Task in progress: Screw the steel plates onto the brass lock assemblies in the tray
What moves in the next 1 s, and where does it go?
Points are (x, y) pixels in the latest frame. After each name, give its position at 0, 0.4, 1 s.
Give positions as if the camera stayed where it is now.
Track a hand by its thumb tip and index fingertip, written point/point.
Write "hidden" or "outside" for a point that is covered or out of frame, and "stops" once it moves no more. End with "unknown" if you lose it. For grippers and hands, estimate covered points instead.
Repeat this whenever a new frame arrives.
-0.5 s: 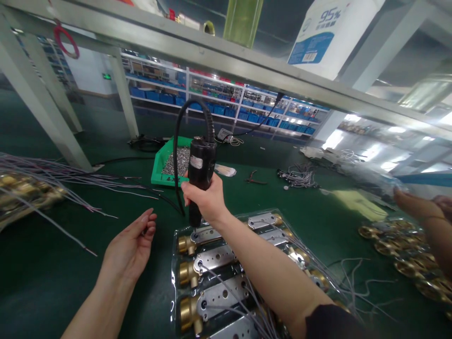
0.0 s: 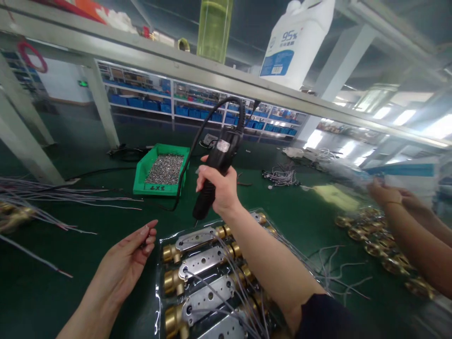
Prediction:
black electric screwdriver: (215, 175) (258, 180) (247, 187)
small metal screw: (155, 223) (196, 218) (208, 233)
left hand: (149, 234)/(155, 222) (197, 220)/(193, 218) (206, 235)/(203, 239)
right hand: (200, 168)/(202, 163) (250, 168)/(249, 164) (238, 175)/(239, 171)

